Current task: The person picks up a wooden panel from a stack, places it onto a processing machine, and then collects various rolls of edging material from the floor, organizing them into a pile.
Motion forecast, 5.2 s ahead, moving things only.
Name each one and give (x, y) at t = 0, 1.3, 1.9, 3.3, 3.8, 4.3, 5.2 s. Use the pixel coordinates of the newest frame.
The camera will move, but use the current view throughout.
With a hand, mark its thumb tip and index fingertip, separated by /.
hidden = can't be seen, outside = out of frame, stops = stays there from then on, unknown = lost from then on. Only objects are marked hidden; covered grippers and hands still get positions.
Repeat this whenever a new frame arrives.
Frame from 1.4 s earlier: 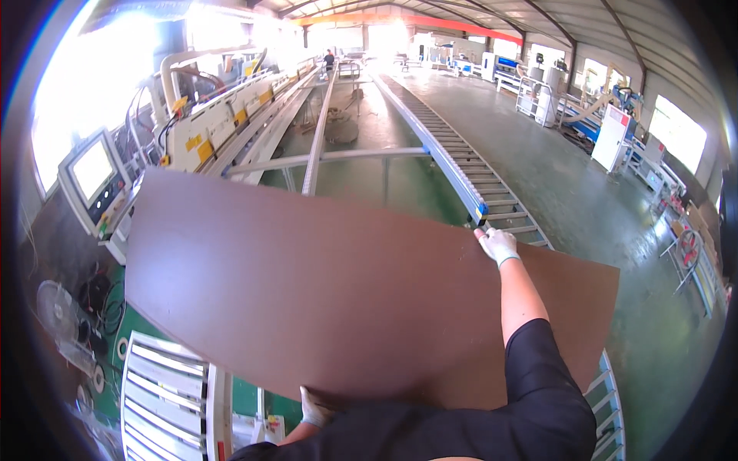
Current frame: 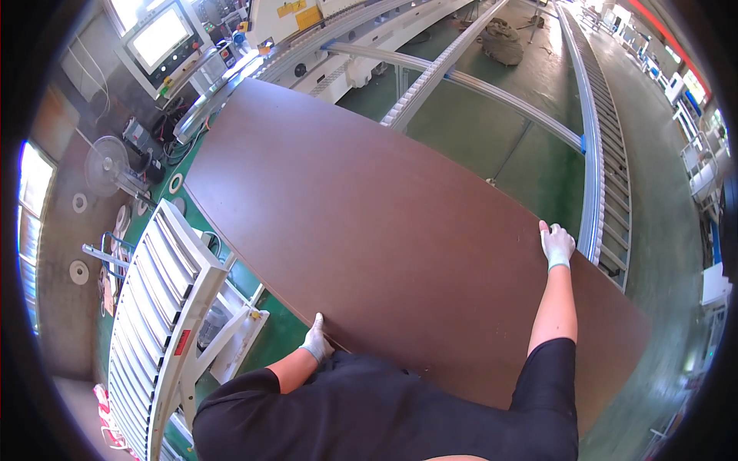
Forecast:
large brown wooden panel: (398, 236) (383, 171) (360, 145) (245, 109) (217, 110) (204, 103) (214, 99)
left hand: (321, 311)/(340, 318) (357, 270)/(366, 273) (306, 214)/(307, 219) (207, 151)/(214, 155) (191, 160)/(196, 165) (188, 133)/(191, 126) (192, 134)/(197, 124)
right hand: (546, 222)/(555, 230) (524, 186)/(537, 183) (496, 201)/(512, 200) (336, 232)/(343, 249) (275, 221)/(290, 222) (278, 215)/(293, 228) (287, 221)/(302, 229)

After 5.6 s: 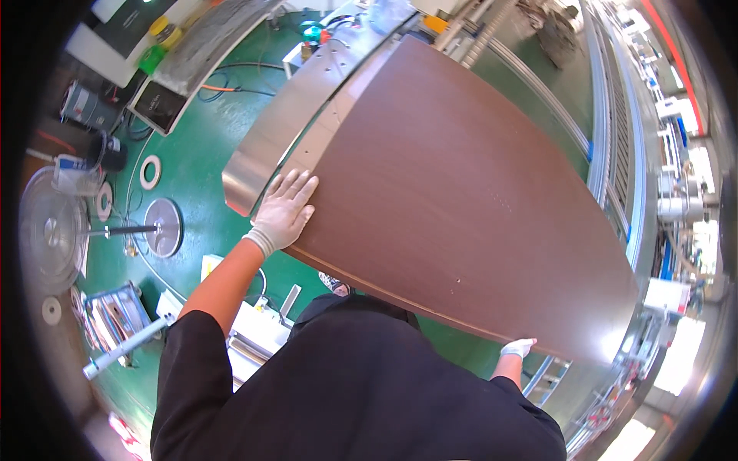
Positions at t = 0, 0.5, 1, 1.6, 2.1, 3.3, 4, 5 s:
large brown wooden panel: (467, 202) (472, 181) (491, 153) (522, 134) (542, 122) hidden hidden hidden
left hand: (308, 206)/(313, 177) (322, 175)/(327, 151) (344, 135)/(343, 113) (357, 113)/(353, 100) (361, 170)/(350, 149) (219, 319)/(226, 326) (229, 323)/(238, 331) (187, 320)/(193, 316)
right hand: (538, 338)/(526, 339) (541, 329)/(530, 332) (554, 303)/(542, 305) (573, 244)/(562, 240) (411, 210)/(405, 213) (242, 164)/(245, 150) (310, 144)/(313, 138) (118, 258)/(121, 253)

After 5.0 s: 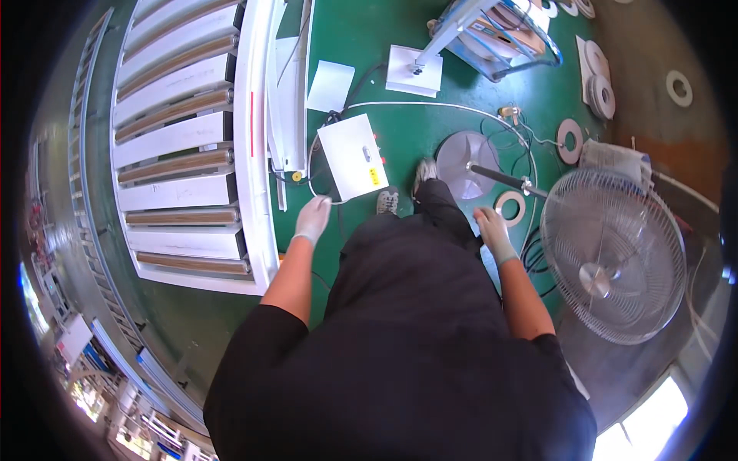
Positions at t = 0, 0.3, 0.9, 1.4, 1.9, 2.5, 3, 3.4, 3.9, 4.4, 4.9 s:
small white PET-G panels: (528, 12) (528, 12) (528, 12) (528, 12) (528, 12) outside outside outside hidden hidden hidden
left hand: (328, 199)/(326, 202) (371, 161)/(368, 165) (317, 79)/(316, 86) outside outside outside outside outside unknown
right hand: (476, 213)/(476, 212) (452, 137)/(452, 138) outside outside outside outside outside outside unknown

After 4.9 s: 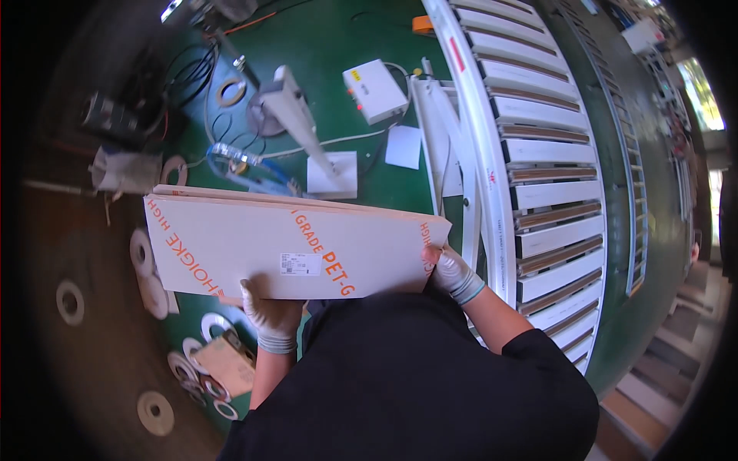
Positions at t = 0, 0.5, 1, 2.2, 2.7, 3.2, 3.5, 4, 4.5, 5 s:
small white PET-G panels: (297, 245) (415, 46) outside (498, 17) (493, 29) (493, 29) hidden hidden hidden hidden
left hand: (240, 280)/(262, 255) (365, 59)/(382, 60) (352, 180)/(346, 184) (385, 228)/(384, 232) (393, 235)/(391, 241) (394, 337)/(398, 338) (399, 341)/(404, 340) (321, 410)/(327, 404) (269, 418)/(277, 416) (203, 388)/(208, 386)
right hand: (425, 248)/(409, 233) (488, 173)/(475, 160) (522, 60)/(510, 55) (507, 62)/(501, 72) (438, 132)/(432, 122) (403, 175)/(416, 173) (344, 216)/(357, 204) (234, 324)/(238, 318) (243, 322)/(248, 315) (225, 308)/(232, 304)

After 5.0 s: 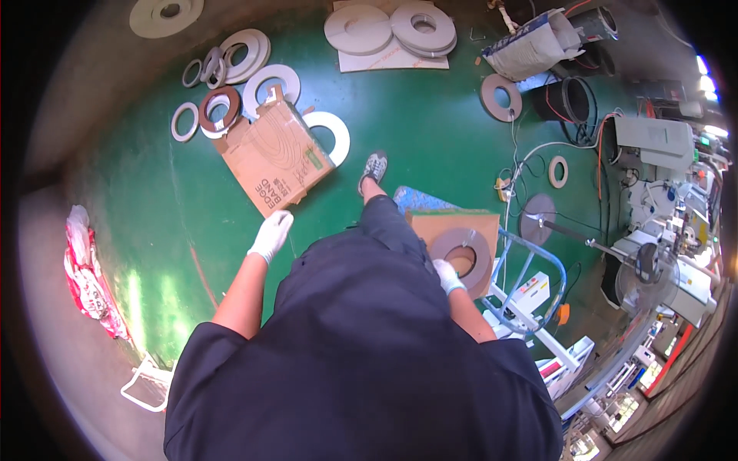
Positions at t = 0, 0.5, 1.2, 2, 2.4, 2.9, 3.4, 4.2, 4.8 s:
smaller white edge banding roll: (423, 27) (423, 27) (423, 27) (407, 23) (410, 20) (394, 19) (392, 9) stops
large white edge banding rolls: (357, 29) (357, 29) (357, 29) (357, 29) (357, 29) (357, 29) (344, 24) (337, 6) (372, 23)
left hand: (292, 218)/(290, 217) (318, 120)/(317, 124) (390, 43)/(389, 44) (383, 25)/(379, 19) (398, 37)/(395, 39) (400, 39)/(399, 41) (383, 31)/(381, 31) (345, 2)/outside (394, 24)/(379, 16)
right hand: (429, 262)/(429, 265) (471, 71)/(467, 74) (406, 40)/(403, 42) (399, 44)/(406, 24) (413, 42)/(415, 21) (391, 45)/(393, 29) (360, 54)/(347, 39) (357, 11)/(353, 14) outside/(386, 4)

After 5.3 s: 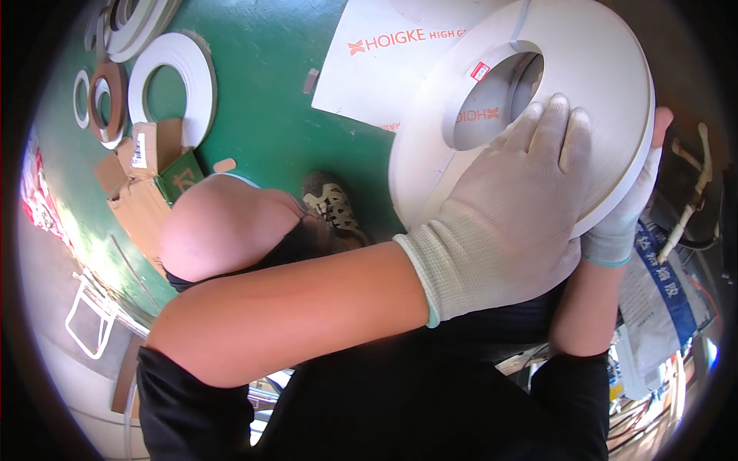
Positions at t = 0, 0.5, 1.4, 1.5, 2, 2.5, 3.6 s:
smaller white edge banding roll: (618, 121) (618, 121) (618, 121) (618, 121) (618, 121) (596, 116) (469, 315)
large white edge banding rolls: (507, 104) (503, 116) (405, 14) (387, 10) (376, 5) outside outside
left hand: (570, 229)/(574, 119) (551, 221)/(559, 137) outside outside outside (504, 199)/(502, 148) (414, 334)/(402, 314)
right hand: (667, 128)/(616, 76) (662, 145)/(608, 91) (560, 179)/(540, 105) (543, 186)/(532, 113) (494, 194)/(513, 125) (527, 113)/(572, 98) (421, 79)/(375, 27)

